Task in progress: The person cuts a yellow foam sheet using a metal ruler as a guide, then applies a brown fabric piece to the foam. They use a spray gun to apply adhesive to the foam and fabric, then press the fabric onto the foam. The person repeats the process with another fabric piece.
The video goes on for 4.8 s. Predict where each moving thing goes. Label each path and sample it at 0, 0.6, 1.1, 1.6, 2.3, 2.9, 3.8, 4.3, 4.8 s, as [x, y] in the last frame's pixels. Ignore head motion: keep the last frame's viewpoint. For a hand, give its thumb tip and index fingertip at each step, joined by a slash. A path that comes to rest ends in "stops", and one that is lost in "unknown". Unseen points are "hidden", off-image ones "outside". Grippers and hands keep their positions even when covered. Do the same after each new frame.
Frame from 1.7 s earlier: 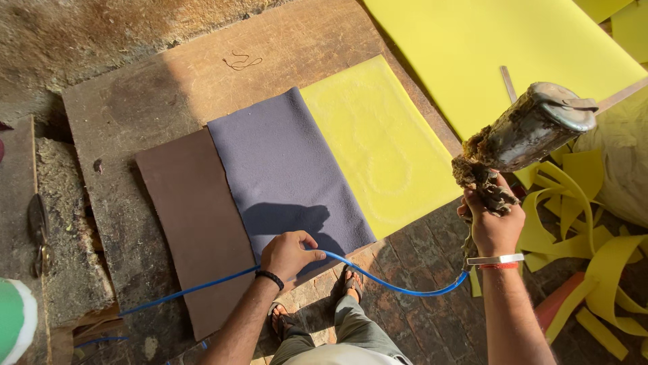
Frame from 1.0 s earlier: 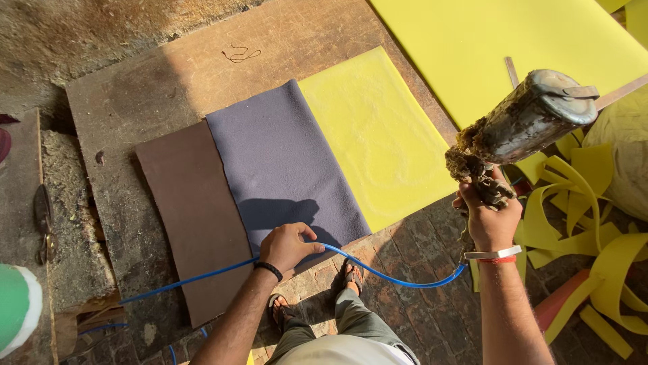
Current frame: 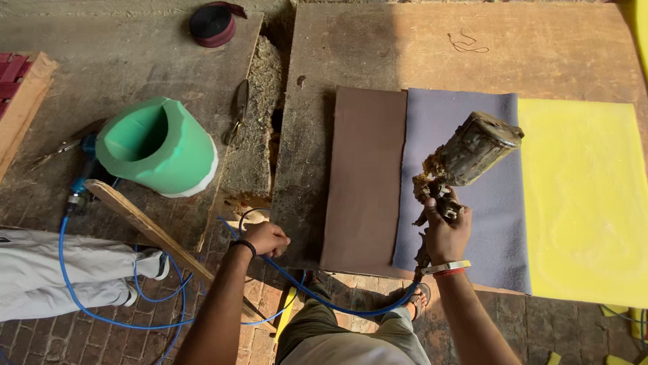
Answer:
metal adhesive spray gun: [464, 162] [271, 110] [279, 124] stops
blue air hose: [319, 299] [268, 221] [241, 230] stops
rectangular brown fabric with grey backing: [425, 188] [425, 188] [425, 188] [429, 195] [455, 219] [459, 211] [502, 215] [537, 213] [470, 203]
left hand: [291, 239]/[286, 242] [255, 224]/[258, 219] [290, 213]/[293, 210] [381, 246]/[382, 241] [476, 292]/[486, 260] [564, 313]/[567, 289] [537, 242]/[550, 204] [554, 189]/[550, 181] [476, 181]/[469, 180]
right hand: [428, 198]/[445, 185] [269, 146]/[293, 131] [319, 198]/[339, 181] [434, 266]/[435, 254] outside [633, 335]/outside [562, 292]/[585, 269] stops

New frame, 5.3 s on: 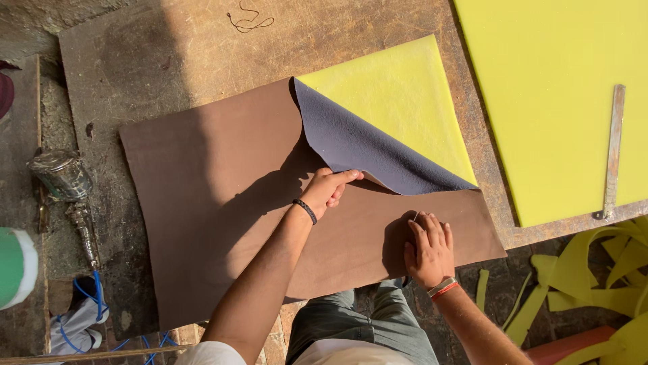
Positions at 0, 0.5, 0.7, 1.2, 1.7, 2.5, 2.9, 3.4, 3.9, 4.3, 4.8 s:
rectangular brown fabric with grey backing: [299, 188] [303, 193] [309, 182] [314, 192] stops
left hand: [358, 175]/[363, 182] [429, 87]/[435, 97] [424, 87]/[430, 93] [385, 75]/[391, 71] [376, 72]/[381, 77] [418, 266]/[409, 226] [372, 150]/[351, 111] [373, 101]/[355, 56] [426, 121]/[427, 91] [522, 214]/[534, 170] [509, 277]/[513, 234]
right hand: [407, 244]/[412, 216] [336, 153]/[339, 121] [366, 124]/[375, 91] [393, 76]/[421, 44] [413, 144]/[453, 123] [444, 237]/[478, 213] [381, 163]/[404, 125] [391, 77]/[432, 44] [425, 206]/[468, 191] [412, 202]/[447, 186] [400, 247]/[421, 228]

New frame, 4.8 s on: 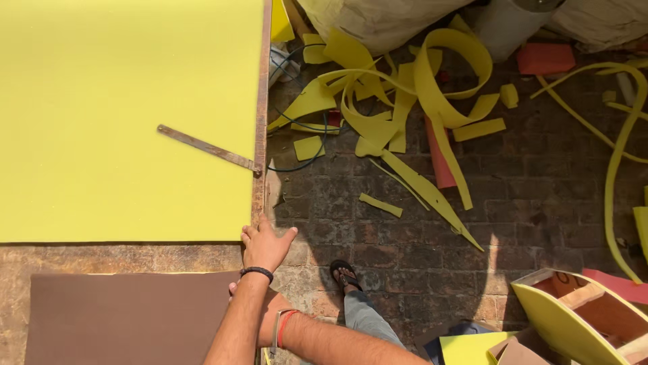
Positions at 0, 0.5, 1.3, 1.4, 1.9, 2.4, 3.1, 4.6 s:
rectangular brown fabric with grey backing: [122, 319] [122, 319] [122, 319] [122, 319] outside outside outside outside
left hand: [294, 228]/[263, 209] [291, 216]/[283, 204] outside outside outside outside outside outside
right hand: [240, 330]/[234, 296] [293, 314]/[291, 303] [265, 354]/[241, 328] [262, 360]/[242, 327] outside/[265, 353] outside outside outside

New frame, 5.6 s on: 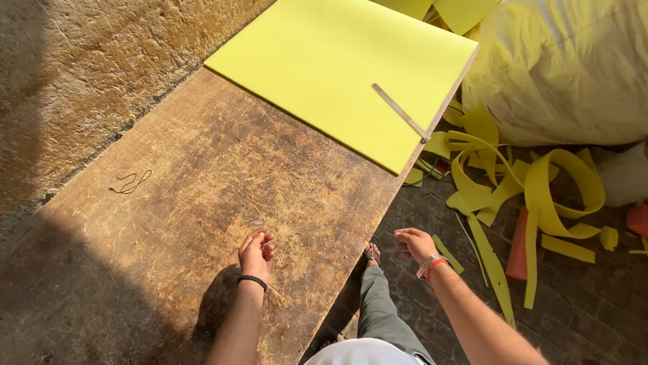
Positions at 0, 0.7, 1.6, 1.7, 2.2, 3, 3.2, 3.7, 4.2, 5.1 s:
large yellow foam sheet: [344, 76] [359, 58] [299, 78] [294, 90] [245, 167] [225, 184] [234, 177] [168, 230] [168, 230] hidden
metal ruler: [400, 112] [382, 113] [328, 144] [317, 156] [252, 254] [251, 235] [249, 225] [242, 200] hidden hidden
left hand: [262, 227]/[267, 222] [329, 132]/[310, 142] [237, 167]/[237, 176] [222, 188]/[223, 198] [135, 326]/[140, 325] outside outside [240, 358]/[211, 358] outside outside
right hand: [392, 228]/[391, 228] [393, 143]/[404, 133] [335, 179]/[338, 176] [326, 191]/[328, 189] [277, 281]/[281, 262] [280, 264]/[280, 258] [279, 251]/[279, 243] [248, 252]/[229, 237] outside outside

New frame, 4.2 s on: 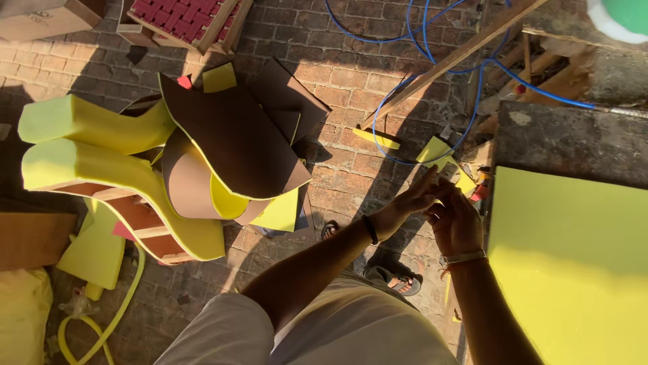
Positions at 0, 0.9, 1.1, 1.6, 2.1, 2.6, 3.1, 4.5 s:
loose brown fabric with navy backing: [302, 213] [302, 213] [302, 213] [302, 213] [302, 213] [291, 210] [300, 210] [252, 287]
left hand: [432, 199]/[435, 169] [245, 167]/[217, 162] [226, 178]/[199, 177] [161, 264]/[166, 250] [206, 254]/[209, 261] [269, 256]/[271, 252] [275, 246]/[277, 242] [182, 335]/[186, 334]
right hand: [458, 194]/[442, 185] [242, 146]/[242, 158] [205, 163]/[215, 171] [163, 231]/[176, 238] [210, 240]/[218, 247] [271, 235]/[263, 239] [264, 229]/[266, 228] [227, 242]/[219, 246]

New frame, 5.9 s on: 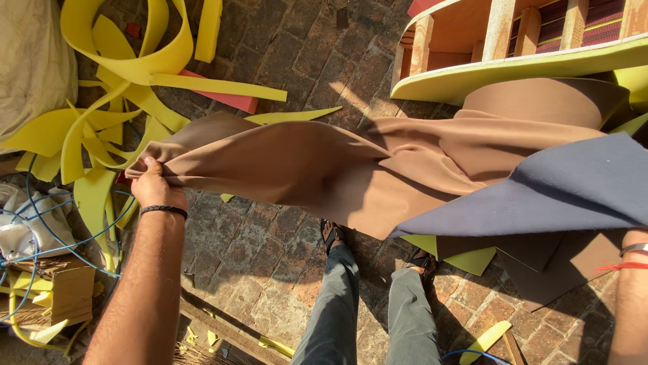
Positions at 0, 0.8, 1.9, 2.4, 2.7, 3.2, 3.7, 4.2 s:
rectangular brown fabric with grey backing: [535, 218] [535, 218] hidden [556, 183] [558, 196] [596, 167] [589, 257] [590, 259]
loose brown fabric with navy backing: [395, 177] [354, 155] [330, 135] stops
curled brown fabric-covered foam: [542, 101] [542, 101] [535, 146] [475, 170] [480, 181] [526, 188] [581, 198] [578, 201]
flat yellow foam with brown facing: [456, 253] [456, 253] [456, 253] [456, 253] [426, 209] [480, 253] [471, 226] [470, 229]
left hand: [149, 150]/[149, 146] [308, 170]/[315, 154] [441, 185]/[426, 146] [443, 145]/[438, 134] [436, 150]/[423, 145] [531, 245]/[515, 228] [451, 189]/[445, 159] [457, 182]/[453, 177]
right hand: outside [389, 199]/[390, 187] unknown

